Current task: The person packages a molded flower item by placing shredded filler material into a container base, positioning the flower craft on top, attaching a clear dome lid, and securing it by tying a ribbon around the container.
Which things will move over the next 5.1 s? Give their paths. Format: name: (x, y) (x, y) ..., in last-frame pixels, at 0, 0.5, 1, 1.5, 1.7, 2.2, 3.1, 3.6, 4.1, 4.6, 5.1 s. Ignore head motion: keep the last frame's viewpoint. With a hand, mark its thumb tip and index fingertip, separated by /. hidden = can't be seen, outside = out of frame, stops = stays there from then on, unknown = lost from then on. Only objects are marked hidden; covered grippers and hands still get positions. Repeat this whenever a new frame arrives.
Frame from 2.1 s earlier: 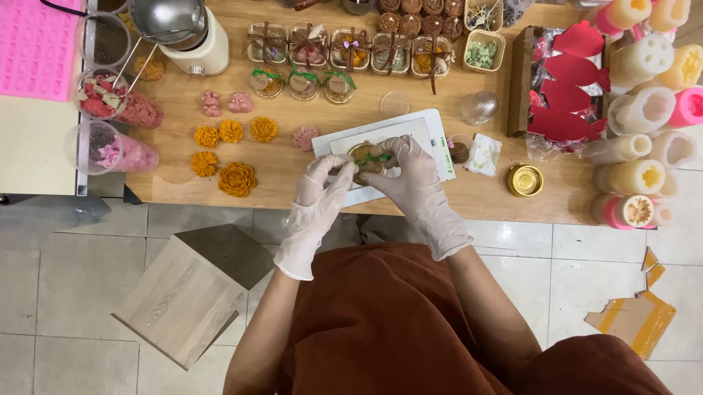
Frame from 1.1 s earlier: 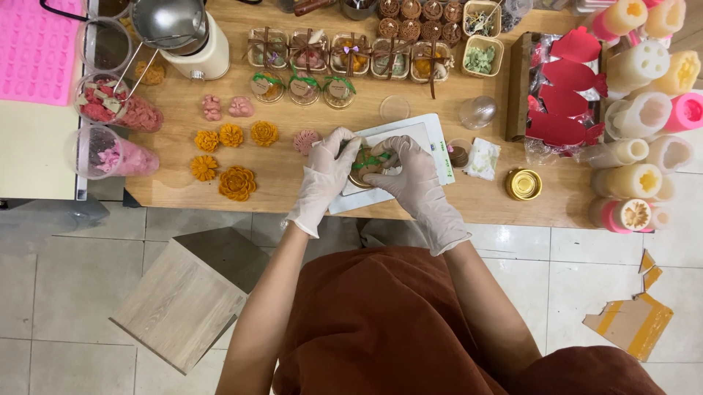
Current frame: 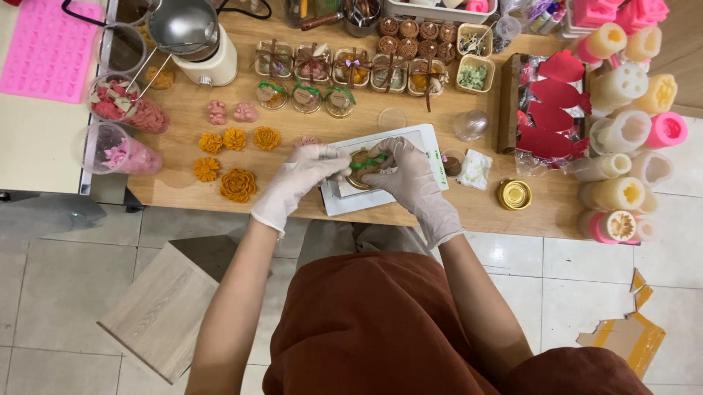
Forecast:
left hand: (345, 161)/(347, 162) (344, 162)/(346, 159) (358, 163)/(361, 158) (356, 164)/(341, 157) (360, 166)/(355, 163) (361, 171)/(361, 158) (365, 176)/(365, 164) (360, 171)/(362, 164) (362, 161)/(362, 156) (357, 163)/(359, 159) (364, 175)/(363, 152)
right hand: (366, 180)/(379, 153) (366, 179)/(379, 153) (369, 177)/(380, 151) (384, 173)/(382, 158) (385, 167)/(385, 154) (383, 166)/(377, 154) (374, 167)/(377, 155) (373, 166)/(372, 167) (372, 152)/(373, 154) (370, 170)/(374, 160) (372, 169)/(376, 160)

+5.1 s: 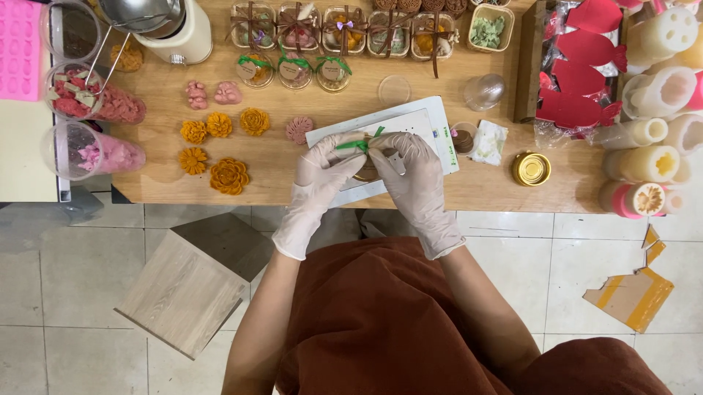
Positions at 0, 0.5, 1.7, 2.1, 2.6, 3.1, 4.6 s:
left hand: (364, 160)/(362, 133) (363, 158)/(363, 139) (362, 159)/(362, 148) (361, 156)/(356, 146) (362, 154)/(358, 146) (358, 157)/(355, 147) (333, 150)/(341, 144)
right hand: (372, 154)/(376, 144) (374, 154)/(379, 146) (371, 158)/(377, 134) (376, 158)/(388, 131) (370, 151)/(383, 121) (376, 150)/(381, 134) (398, 151)/(398, 140)

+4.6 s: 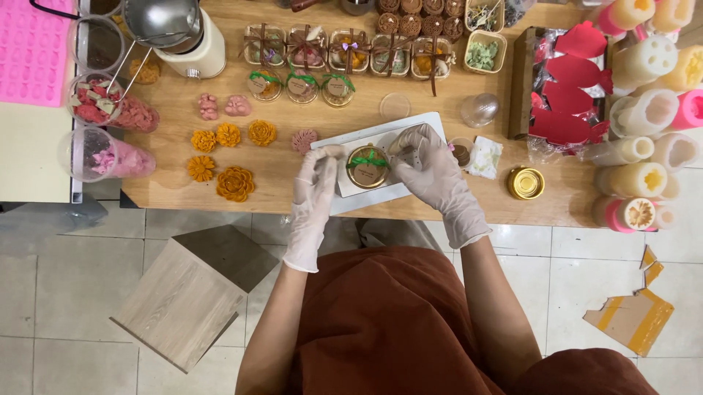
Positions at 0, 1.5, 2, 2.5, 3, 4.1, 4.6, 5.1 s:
round gold-based gift container with clear dome and tag: (367, 167) (377, 149) (466, 63) (505, 78) (481, 77) (369, 88) (368, 82) (369, 76)
green ribbon: (367, 160) (384, 141) (476, 62) (513, 80) (487, 72) (368, 83) (368, 76) (371, 66)
flat clear round lid: (394, 108) (394, 108) (386, 99) (369, 85) (347, 66) (261, 146) stops
left hand: (334, 162)/(341, 156) (310, 172)/(309, 157) (378, 98)/(392, 97) (375, 112)/(394, 104) (345, 96)/(358, 46) (279, 164)/(252, 122) (282, 166)/(257, 124) (286, 164)/(256, 119)
right hand: (395, 163)/(395, 153) (376, 175)/(391, 121) (450, 101)/(486, 42) (482, 115)/(525, 63) (457, 111)/(496, 59) (372, 112)/(373, 69) (379, 101)/(381, 54) (374, 98)/(389, 59)

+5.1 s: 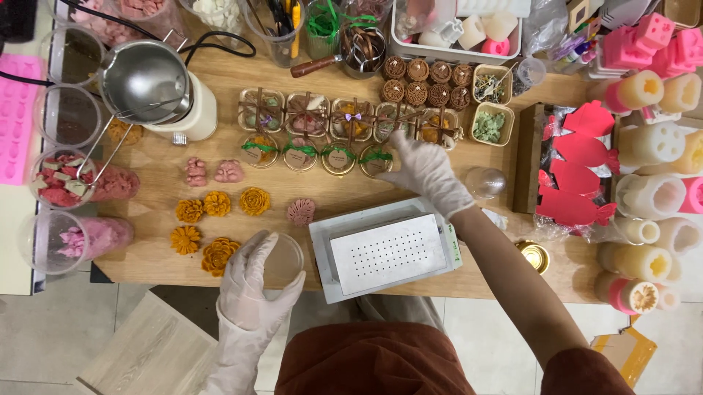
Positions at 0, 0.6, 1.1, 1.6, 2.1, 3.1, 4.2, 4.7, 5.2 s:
flat clear round lid: (279, 260) (451, 296) (488, 275) (471, 261) stops
stack of gold container bases: (533, 257) (533, 257) (533, 257) (520, 238) (539, 313) outside outside outside outside
left hand: (300, 276)/(272, 234) (450, 318)/(455, 265) (434, 318)/(430, 272) (434, 321)/(435, 279) (493, 371)/(464, 266) (333, 334)/(380, 299) (367, 342)/(388, 303) (368, 340)/(384, 292) (389, 370)/(382, 290)
right hand: (382, 182)/(399, 145) (463, 295)/(463, 275) (489, 266)/(490, 262) (499, 251)/(525, 220) (502, 327)/(523, 258) (426, 370)/(416, 357) (429, 356)/(436, 357) (426, 371)/(432, 369) (428, 365)/(438, 366)

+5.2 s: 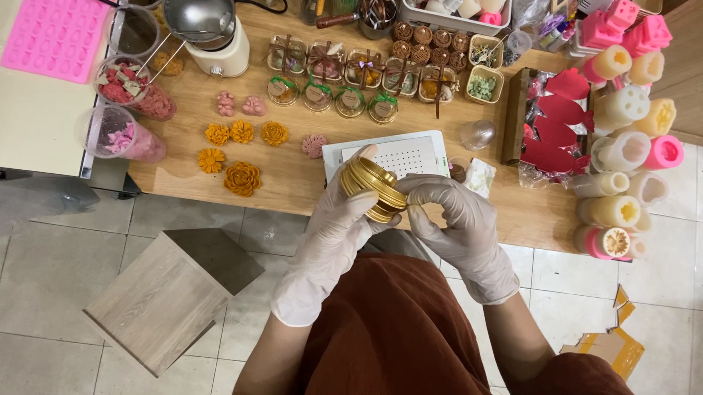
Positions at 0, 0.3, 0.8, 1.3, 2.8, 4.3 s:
stack of gold container bases: (373, 189) (376, 189) (378, 193) (316, 198) (362, 136) (471, 115)
stack of clear dome lids: (477, 134) (477, 134) (477, 134) (477, 134) (477, 134) (512, 110)
left hand: (373, 194)/(372, 150) (383, 203)/(376, 152) (391, 219)/(376, 158) (303, 192)/(323, 164) (344, 155)/(343, 145) (452, 83)/(474, 92)
right hand: (407, 205)/(415, 198) (408, 215)/(416, 204) (398, 216)/(403, 197) (387, 182)/(392, 168) (383, 137)/(387, 133) (503, 124)/(511, 76)

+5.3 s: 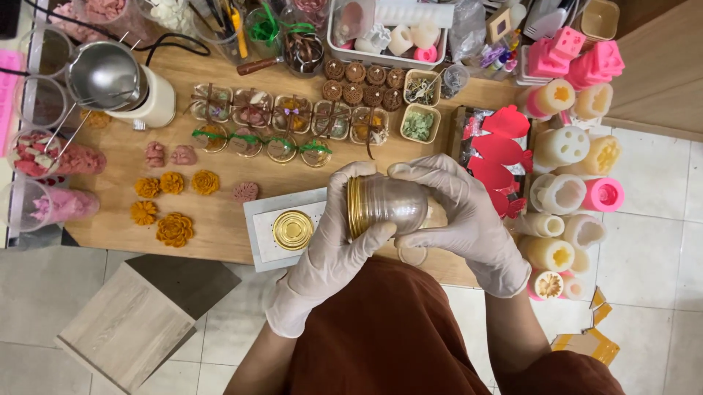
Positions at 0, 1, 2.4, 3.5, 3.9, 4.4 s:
stack of gold container bases: (358, 208) (260, 201) (396, 198) (488, 85) (512, 83) (512, 83)
stack of clear dome lids: (395, 206) (261, 173) (421, 200) (500, 82) (517, 78) (517, 78)
single clear dome lid: hidden (389, 188) (313, 223) (313, 223) (313, 223) hidden
left hand: (390, 231)/(368, 167) (214, 174)/(253, 156) (387, 182)/(399, 169) (393, 161)/(397, 147) (387, 160)/(398, 149) (339, 174)/(358, 160)
right hand: (403, 249)/(400, 175) (376, 230)/(378, 184) (403, 226)/(419, 169) (501, 68)/(516, 55) (515, 60)/(536, 44) (422, 239)/(422, 226)

